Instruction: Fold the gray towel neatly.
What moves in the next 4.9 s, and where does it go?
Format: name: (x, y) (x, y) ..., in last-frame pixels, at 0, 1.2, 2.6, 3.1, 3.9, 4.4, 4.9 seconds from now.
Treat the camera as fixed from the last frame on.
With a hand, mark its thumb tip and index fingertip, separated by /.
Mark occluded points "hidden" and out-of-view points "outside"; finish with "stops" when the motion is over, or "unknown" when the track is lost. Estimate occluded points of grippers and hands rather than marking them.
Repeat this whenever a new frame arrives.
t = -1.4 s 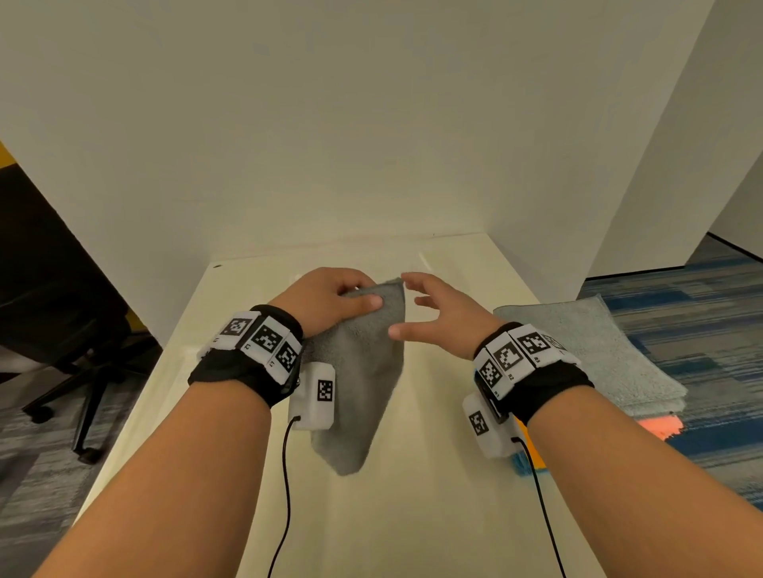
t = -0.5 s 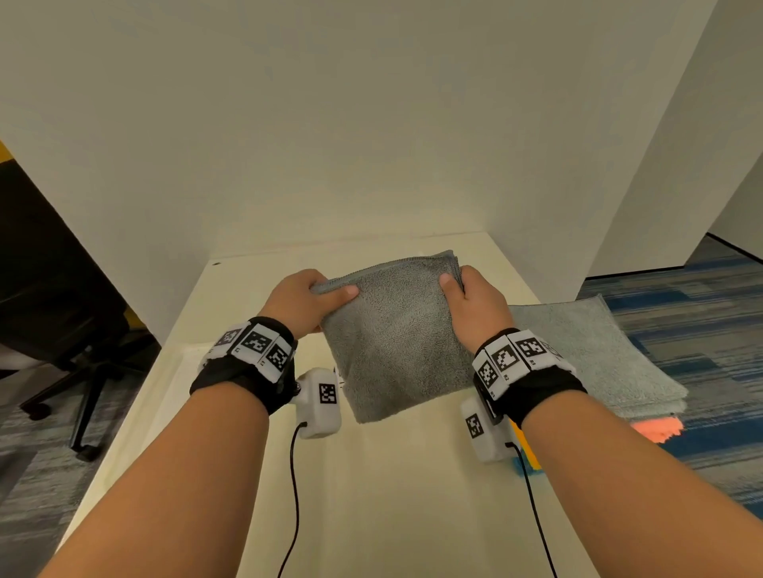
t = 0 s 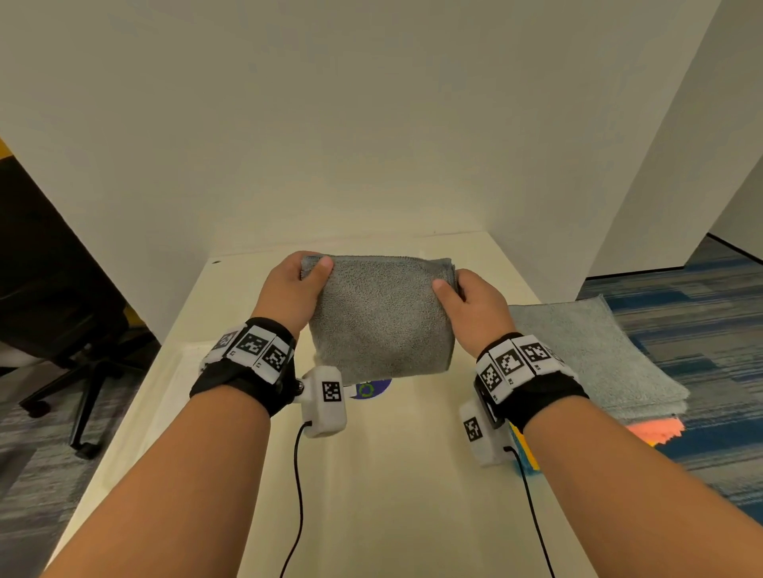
gray towel: (381, 316) (404, 331) (533, 342) (562, 349) (551, 348) (531, 354) (440, 380)
stack of colorful folded towels: (613, 408) (613, 408) (613, 408) (613, 408) (590, 410) (562, 417) (468, 453)
left hand: (327, 255)/(333, 261) (374, 347)/(374, 340) (486, 326)/(473, 304) (534, 355)/(503, 324) (543, 370)/(494, 360) (511, 385)/(482, 373) (410, 414)/(396, 393)
right hand: (436, 278)/(446, 301) (416, 272)/(411, 273) (605, 294)/(601, 290) (610, 322)/(627, 323) (592, 347)/(608, 365) (567, 354)/(568, 374) (476, 368)/(483, 394)

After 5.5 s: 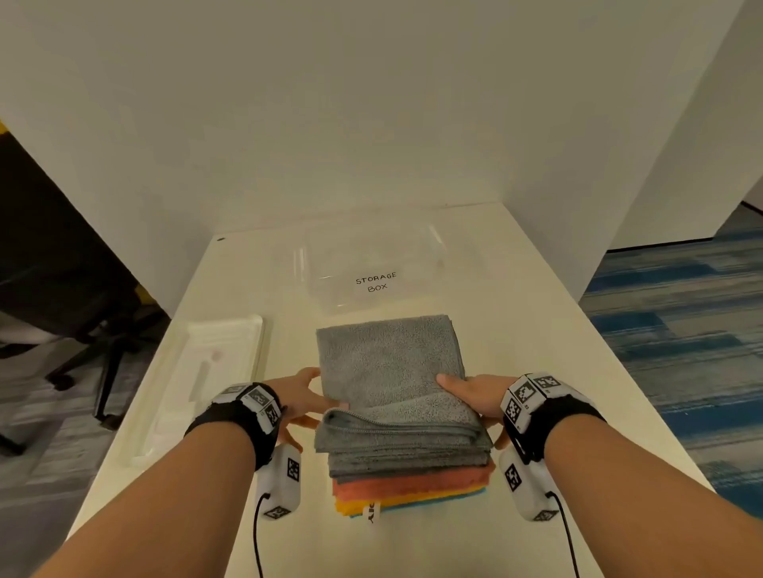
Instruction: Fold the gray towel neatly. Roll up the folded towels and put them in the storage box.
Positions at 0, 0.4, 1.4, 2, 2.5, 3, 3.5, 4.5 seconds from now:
gray towel: (393, 375) (400, 374) (403, 382) (404, 401) (406, 402) (401, 389) (402, 388) (408, 405)
clear plastic storage box: (371, 262) (371, 262) (371, 262) (371, 262) (374, 276) (373, 291) stops
left hand: (352, 413)/(329, 376) (364, 376)/(333, 291) (370, 338)/(357, 318) (335, 286)/(326, 269) (327, 297)/(326, 300) (321, 323)/(321, 319) (357, 346)/(353, 324) (366, 379)/(363, 357)
right hand: (432, 373)/(452, 407) (429, 335)/(456, 294) (413, 330)/(443, 292) (403, 328)/(411, 308) (406, 332)/(409, 323) (415, 344)/(418, 323) (427, 333)/(417, 320) (428, 362)/(424, 343)

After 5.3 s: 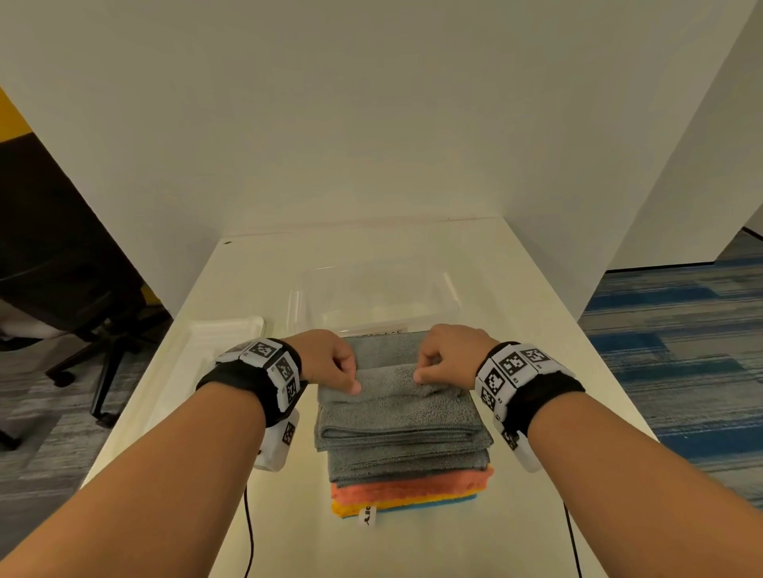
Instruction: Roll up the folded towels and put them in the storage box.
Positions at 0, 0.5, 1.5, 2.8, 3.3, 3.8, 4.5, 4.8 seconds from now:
gray towel: (399, 405) (394, 384) (385, 388) (397, 337) (403, 295) (398, 310) (405, 311) (412, 313)
left hand: (362, 388)/(352, 381) (360, 382)/(362, 361) (364, 399)/(356, 368) (376, 363)/(378, 325) (377, 301)/(382, 291) (372, 328)/(379, 315) (402, 311)/(395, 309) (400, 318)/(393, 317)
right hand: (411, 377)/(428, 382) (413, 366)/(406, 350) (409, 380)/(399, 355) (417, 350)/(413, 326) (426, 303)/(421, 289) (417, 313)/(416, 311) (423, 327)/(424, 309) (434, 312)/(426, 298)

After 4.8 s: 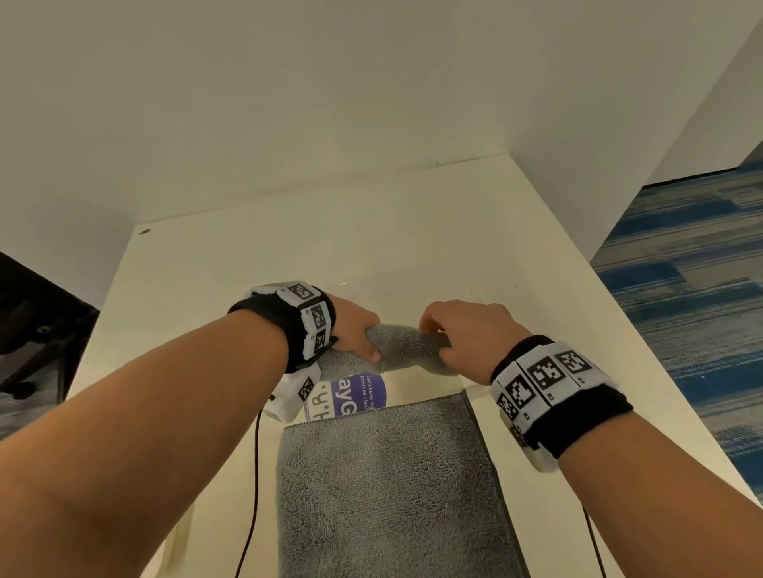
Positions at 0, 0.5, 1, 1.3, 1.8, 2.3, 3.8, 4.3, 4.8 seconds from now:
gray towel: (399, 349) (408, 389) (415, 387) (422, 393) (400, 391) hidden hidden hidden hidden
gray towel: (393, 495) (393, 495) (393, 495) (393, 495) (393, 495) (393, 495) (404, 462) (401, 492) (403, 494)
left hand: (382, 356)/(374, 345) (395, 395)/(386, 372) (407, 397)/(428, 356) (414, 403)/(434, 366) (403, 352)/(408, 319) (369, 359)/(368, 353) outside/(340, 569) (265, 526)/(264, 496) outside
right hand: (432, 345)/(418, 322) (444, 335)/(415, 317) (439, 333)/(415, 317) (444, 331)/(415, 319) (438, 333)/(423, 324) (401, 406)/(398, 385) (413, 528)/(428, 466) (431, 512)/(463, 494) (473, 532)/(522, 556)

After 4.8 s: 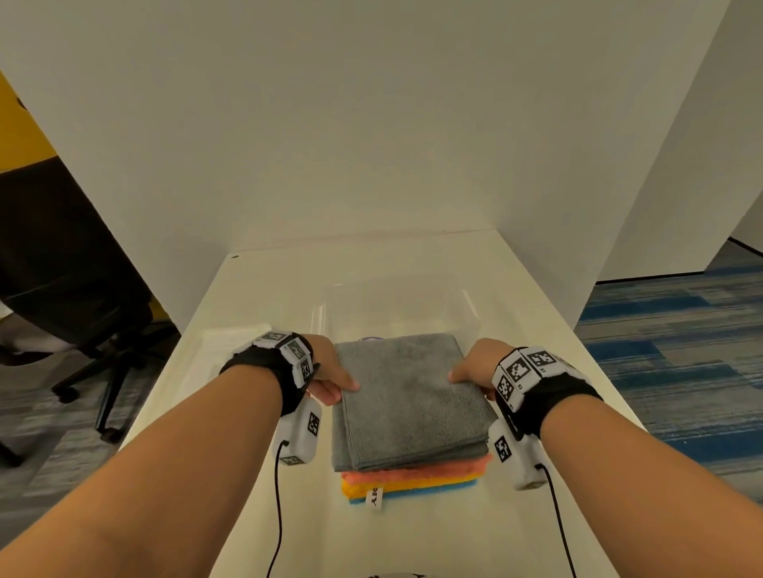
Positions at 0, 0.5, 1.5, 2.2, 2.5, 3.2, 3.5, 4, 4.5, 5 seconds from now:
gray towel: (408, 399) (404, 402) (402, 408) (401, 411) (401, 414) (400, 401) (401, 395) (394, 395) (393, 390) (387, 388)
left hand: (358, 387)/(345, 389) (346, 402)/(338, 404) (357, 356)/(350, 336) (336, 370)/(342, 366) (361, 379)/(356, 361) (364, 381)/(354, 372) (365, 381)/(366, 353) (372, 390)/(368, 364) (384, 392)/(382, 373) (374, 397)/(375, 374)
right hand: (448, 378)/(471, 379) (437, 398)/(456, 395) (419, 340)/(417, 325) (438, 354)/(419, 360) (417, 365)/(421, 359) (412, 371)/(415, 371) (416, 366)/(414, 351) (407, 377)/(403, 368) (406, 385)/(401, 363) (397, 396)/(396, 369)

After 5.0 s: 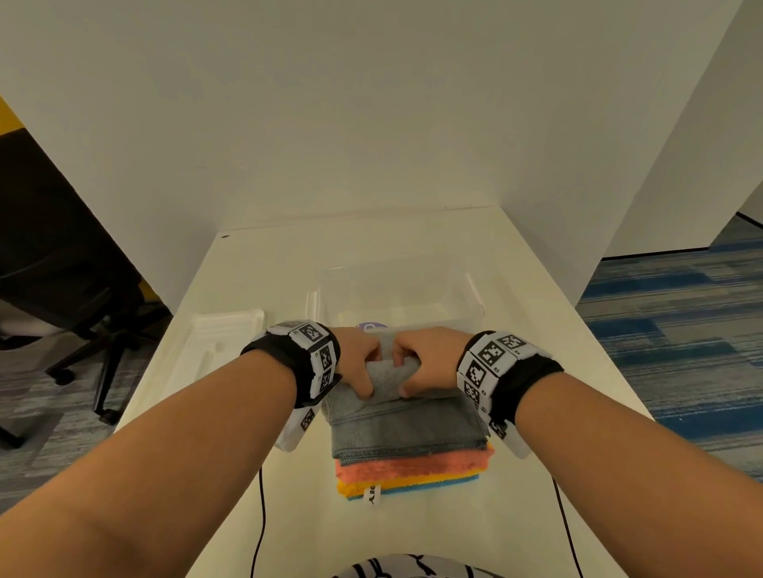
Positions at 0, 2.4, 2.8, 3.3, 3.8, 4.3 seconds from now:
gray towel: (386, 381) (421, 318) (427, 315) (426, 318) (402, 318) (402, 318)
left hand: (373, 393)/(373, 367) (399, 316)/(398, 311) (452, 296)/(421, 314) (453, 290)/(445, 310) (432, 273)/(421, 302) (418, 268)/(402, 294)
right hand: (397, 393)/(396, 363) (460, 306)/(451, 276) stops

